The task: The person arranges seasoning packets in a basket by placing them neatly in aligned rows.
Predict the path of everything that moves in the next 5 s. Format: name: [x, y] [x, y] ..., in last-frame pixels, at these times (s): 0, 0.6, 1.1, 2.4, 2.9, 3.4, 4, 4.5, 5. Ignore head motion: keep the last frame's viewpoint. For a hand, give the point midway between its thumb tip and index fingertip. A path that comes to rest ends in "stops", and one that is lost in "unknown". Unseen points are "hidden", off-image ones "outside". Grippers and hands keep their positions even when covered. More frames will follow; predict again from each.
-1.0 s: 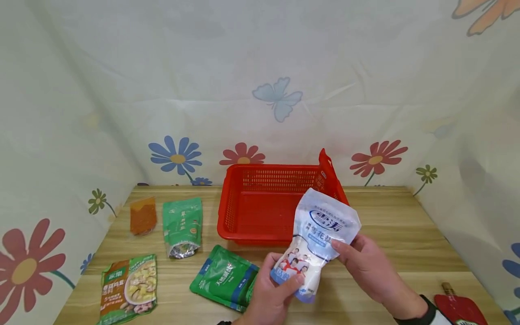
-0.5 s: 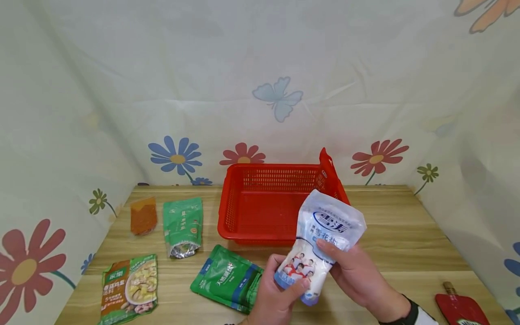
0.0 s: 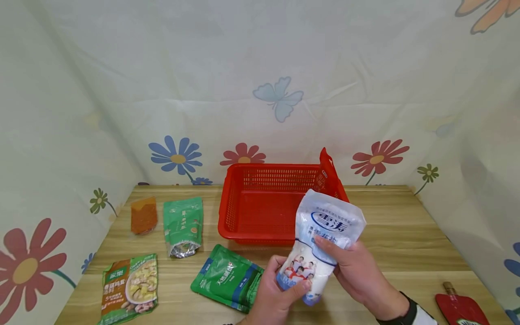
white and blue salt pouch: [320, 246] [314, 236] [309, 200] [296, 195] [296, 196] [296, 199] [297, 203] [296, 195] [296, 195]
left hand: [306, 267] [300, 264] [272, 241] [259, 238] stops
right hand: [320, 225] [312, 217] [309, 184] [295, 184] [298, 185] [300, 194] [302, 207] stops

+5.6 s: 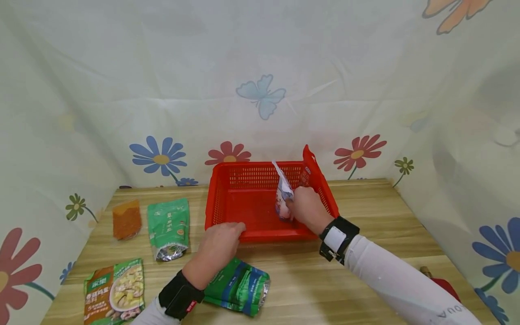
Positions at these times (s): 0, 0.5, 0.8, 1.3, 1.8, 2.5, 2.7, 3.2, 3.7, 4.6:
left hand: [247, 236] [246, 236] [246, 236] [246, 236] [246, 236] [247, 236] [246, 236] [247, 236] [248, 235] [201, 250]
right hand: [291, 202] [292, 200] [293, 201] [295, 199] [295, 204] [299, 219] [295, 231] [298, 235] stops

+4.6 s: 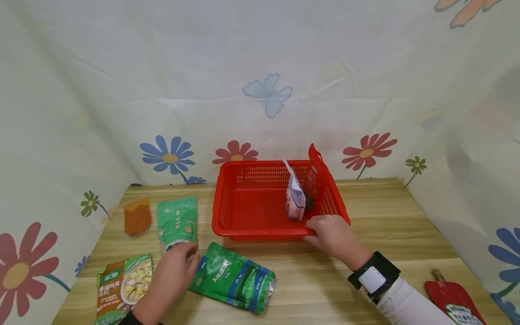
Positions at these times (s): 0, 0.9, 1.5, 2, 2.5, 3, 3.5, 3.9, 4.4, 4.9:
dark green pouch with blue stripe: [232, 278] [231, 279] [231, 279] [234, 279] [243, 280] [250, 272] [255, 275] [259, 265] [264, 265] [269, 260]
left hand: [207, 247] [211, 257] [218, 250] [228, 264] [239, 257] [247, 261] [253, 257] [256, 249] [262, 251] [271, 236]
right hand: [306, 234] [305, 234] [305, 234] [305, 234] [305, 234] [304, 234] [299, 232] [275, 253] [258, 267] [262, 258]

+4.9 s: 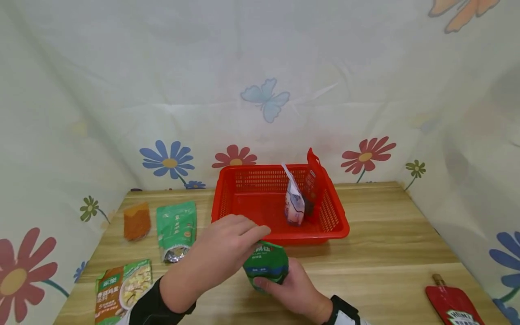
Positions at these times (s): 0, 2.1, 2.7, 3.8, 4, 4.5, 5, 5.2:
dark green pouch with blue stripe: [266, 265] [256, 226] [252, 239] [249, 229] [252, 214] [260, 194] [270, 196] [273, 196]
left hand: [269, 241] [274, 223] [261, 225] [260, 214] [264, 199] [269, 182] [279, 187] [280, 186]
right hand: [261, 262] [256, 252] [264, 252] [307, 238] stops

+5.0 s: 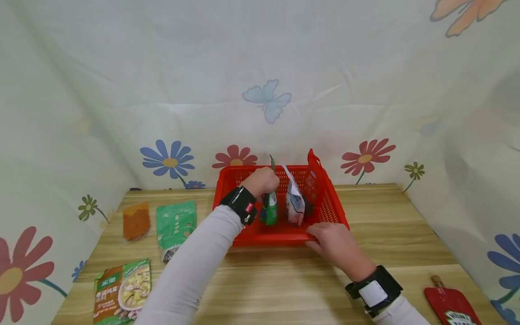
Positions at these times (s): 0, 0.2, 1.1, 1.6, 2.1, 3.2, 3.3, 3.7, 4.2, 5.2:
dark green pouch with blue stripe: [271, 196] [273, 196] [278, 200] stops
left hand: [279, 187] [280, 186] [286, 190] [289, 199] [289, 205] [253, 190] [246, 190] [209, 194] [178, 220] [179, 230]

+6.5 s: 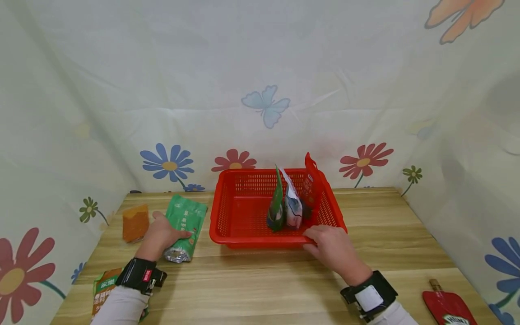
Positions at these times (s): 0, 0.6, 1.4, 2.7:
light green pouch with silver bottom: [184, 228] [186, 224] [179, 214] [258, 236]
left hand: [181, 224] [185, 230] [185, 219] [262, 237]
right hand: [304, 240] [303, 240] [302, 241] [259, 230]

